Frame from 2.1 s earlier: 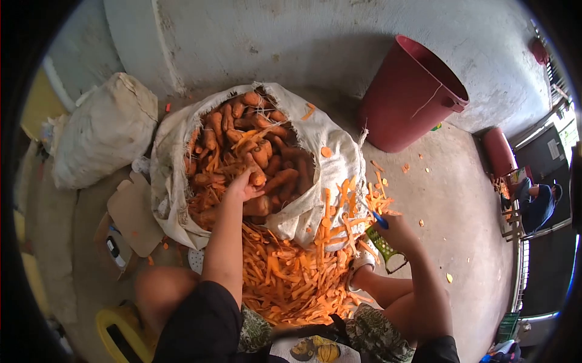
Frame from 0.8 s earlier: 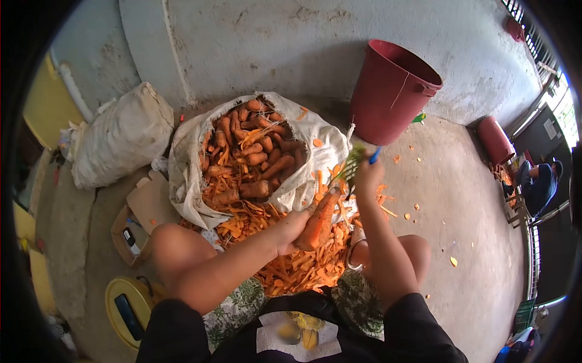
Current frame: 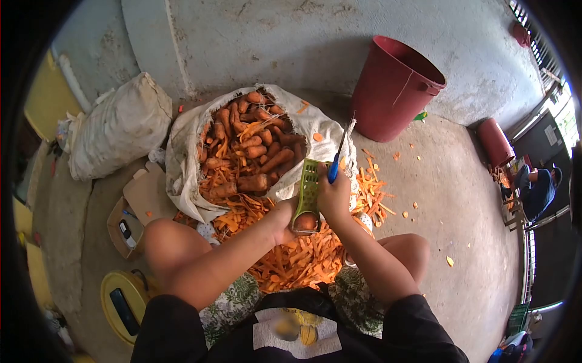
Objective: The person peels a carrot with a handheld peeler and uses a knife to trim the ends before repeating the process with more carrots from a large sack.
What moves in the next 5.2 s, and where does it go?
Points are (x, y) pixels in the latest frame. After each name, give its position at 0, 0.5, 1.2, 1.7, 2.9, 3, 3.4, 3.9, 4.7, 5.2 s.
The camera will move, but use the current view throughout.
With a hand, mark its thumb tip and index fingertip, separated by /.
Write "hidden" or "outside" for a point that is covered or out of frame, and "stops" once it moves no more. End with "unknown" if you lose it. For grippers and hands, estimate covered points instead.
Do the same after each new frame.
green handheld peeler: (309, 193) (316, 191) (310, 191) (359, 159) (308, 187) (307, 190) (367, 154) (310, 193) (338, 169) (308, 188)
blue-handled knife: (337, 158) (347, 159) (343, 157) (387, 147) (343, 156) (340, 158) (402, 142) (339, 161) (370, 148) (342, 158)
carrot: (306, 219) (311, 218) (303, 218) (314, 220) (301, 216) (301, 218) (315, 217) (305, 220) (293, 194) (300, 216)
left hand: (306, 195)/(318, 200) (306, 190)/(321, 198) (303, 194)/(316, 202) (312, 202)/(322, 215) (299, 186)/(313, 195) (300, 188)/(316, 196) (312, 200)/(323, 214) (305, 192)/(319, 199) (289, 177)/(301, 185) (300, 187)/(314, 189)
right hand: (321, 163)/(322, 178) (331, 164)/(328, 176) (326, 162)/(323, 176) (374, 145)/(368, 154) (324, 160)/(322, 172) (322, 162)/(321, 175) (381, 142)/(373, 146) (325, 164)/(324, 174) (354, 145)/(352, 158) (323, 161)/(321, 171)

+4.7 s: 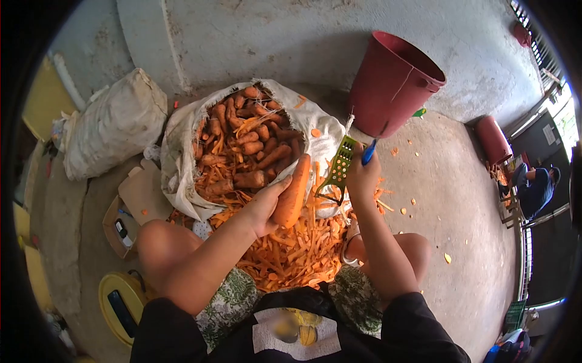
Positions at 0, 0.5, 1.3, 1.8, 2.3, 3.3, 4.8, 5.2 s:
green handheld peeler: (339, 167) (308, 188) (310, 184) (319, 169) (323, 165) (301, 185) (303, 187) (353, 159)
blue-handled knife: (373, 146) (343, 157) (349, 153) (350, 147) (359, 138) (333, 155) (333, 157) (378, 134)
carrot: (293, 193) (300, 217) (301, 213) (304, 211) (293, 201) (294, 214) (298, 216) (295, 201)
left hand: (289, 176)/(301, 184) (300, 186)/(315, 188) (297, 183)/(315, 189) (304, 186)/(318, 196) (294, 181)/(305, 190) (292, 184)/(308, 192) (299, 192)/(312, 200) (304, 194)/(302, 197)
right hand: (356, 143)/(354, 156) (324, 159)/(322, 170) (328, 156)/(322, 168) (340, 145)/(337, 157) (344, 138)/(341, 149) (317, 156)/(315, 167) (323, 156)/(321, 166) (365, 140)/(359, 143)

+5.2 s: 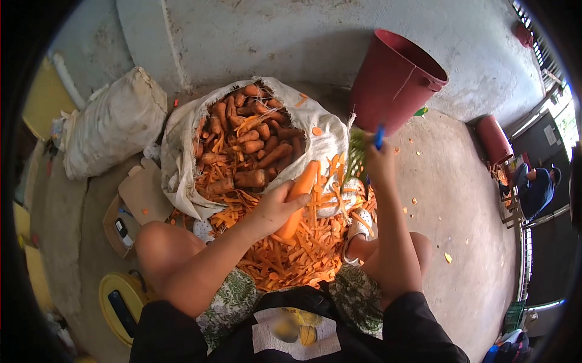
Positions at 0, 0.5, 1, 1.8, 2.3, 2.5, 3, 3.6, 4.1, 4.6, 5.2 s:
green handheld peeler: (356, 159) (331, 212) (306, 224) (330, 182) (325, 222) (324, 224) (325, 201) (319, 216) (321, 217) (333, 194) (320, 229)
blue-handled knife: (380, 133) (317, 174) (329, 166) (345, 154) (301, 183) (299, 184) (315, 168) (305, 189) (311, 195) (348, 146) (311, 198)
carrot: (296, 201) (293, 183) (305, 189) (300, 186) (284, 175) (282, 174) (285, 179) (284, 175) (291, 189) (298, 205) (290, 224)
left hand: (306, 194)/(303, 197) (298, 191)/(284, 187) (316, 196)/(315, 179) (303, 205)/(302, 192) (294, 192)/(292, 186) (293, 193)/(291, 184) (296, 199)/(294, 182) (292, 190)/(291, 173) (297, 209)/(302, 189) (291, 213)/(294, 194) (270, 221)/(267, 201)
right hand: (367, 139)/(361, 142) (322, 187)/(330, 188) (296, 193)/(293, 188) (331, 157)/(333, 165) (316, 189)/(325, 186) (314, 191)/(324, 188) (328, 181)/(334, 175) (319, 198)/(320, 190) (319, 197)/(320, 188) (329, 165)/(324, 170) (309, 214)/(306, 213)

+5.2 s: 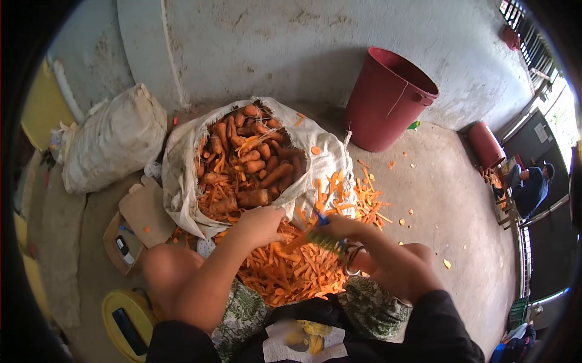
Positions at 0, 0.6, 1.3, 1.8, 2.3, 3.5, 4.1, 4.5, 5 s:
green handheld peeler: (328, 243) (407, 130) (374, 200) (381, 204) (380, 198) (327, 185) (322, 188) (337, 173) (319, 194)
blue-handled knife: (319, 215) (430, 101) (358, 178) (365, 185) (364, 176) (356, 155) (353, 158) (360, 150) (347, 165)
carrot: (276, 174) (276, 174) (276, 174) (276, 174) (283, 161) (312, 229) (307, 228) (314, 223) (311, 227)
left hand: (283, 239)/(279, 219) (277, 231)/(269, 215) (261, 193)/(258, 194) (271, 182)/(265, 179) (280, 149)/(278, 138) (316, 196)/(333, 209) (308, 196)/(323, 208) (316, 205)/(329, 216) (311, 197)/(327, 206)
right hand: (318, 231)/(315, 229) (414, 105)/(405, 107) (362, 187)/(366, 187) (371, 192)/(374, 193) (370, 185)/(373, 186) (339, 161)/(336, 171) (337, 161)/(334, 172) (355, 154)/(353, 161) (335, 167)/(330, 176)

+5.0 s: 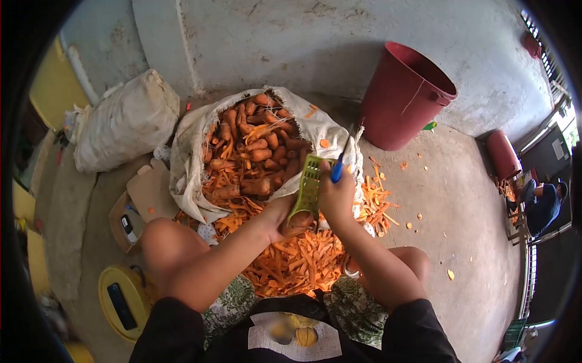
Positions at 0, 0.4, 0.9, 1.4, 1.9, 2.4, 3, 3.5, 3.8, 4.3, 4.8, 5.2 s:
green handheld peeler: (308, 188) (371, 155) (314, 187) (311, 192) (366, 157) (310, 189) (306, 191) (319, 183) (355, 160) (310, 190) (331, 172) (350, 162)
blue-handled knife: (341, 159) (401, 144) (339, 162) (342, 165) (395, 145) (332, 166) (338, 163) (344, 163) (387, 145) (333, 167) (366, 150) (371, 143)
carrot: (299, 221) (314, 225) (302, 225) (302, 223) (308, 218) (301, 226) (299, 220) (303, 224) (309, 215) (301, 223) (302, 216) (310, 231)
left hand: (301, 191)/(317, 202) (311, 207)/(324, 223) (307, 201)/(318, 211) (303, 194)/(317, 203) (308, 202)/(320, 216) (304, 201)/(316, 209) (299, 193)/(311, 198) (303, 205)/(315, 212) (308, 202)/(317, 212) (297, 195)/(310, 201) (301, 196)/(315, 204) (310, 211)/(320, 225)
right hand: (327, 160)/(322, 169) (386, 142)/(380, 147) (334, 160)/(335, 168) (330, 163)/(325, 171) (379, 145)/(374, 151) (329, 164)/(333, 166) (322, 164)/(320, 174) (340, 159)/(341, 166) (372, 144)/(366, 153) (328, 164)/(330, 172) (347, 152)/(342, 160) (363, 150)/(366, 157)

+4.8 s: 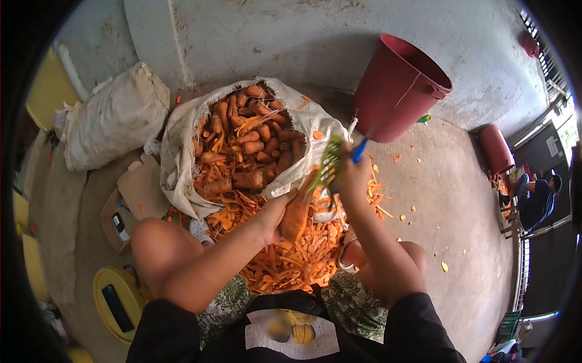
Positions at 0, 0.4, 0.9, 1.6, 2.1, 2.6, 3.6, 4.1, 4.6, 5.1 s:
green handheld peeler: (327, 165) (346, 155) (305, 186) (361, 150) (303, 187) (354, 155) (327, 217) (316, 209) (319, 209) (327, 216)
blue-handled knife: (364, 142) (368, 135) (335, 159) (388, 139) (328, 160) (381, 139) (345, 153) (325, 161) (310, 167) (310, 187)
carrot: (297, 211) (306, 226) (296, 222) (304, 213) (295, 224) (310, 216) (299, 193) (292, 178) stops
left hand: (296, 191)/(311, 198) (306, 205)/(317, 219) (295, 192)/(311, 200) (299, 201)/(312, 210) (291, 198)/(307, 201) (311, 211)/(318, 214) (311, 211)/(306, 203) (267, 166)/(271, 162) (295, 208)/(294, 196) (293, 204)/(292, 193)
right hand: (345, 145)/(338, 152) (360, 142)/(363, 149) (323, 157)/(323, 169) (375, 138)/(371, 144) (316, 162)/(317, 172) (372, 138)/(369, 145) (314, 195)/(319, 198) (309, 177)/(300, 175) (311, 182)/(315, 181) (319, 193)/(326, 188)

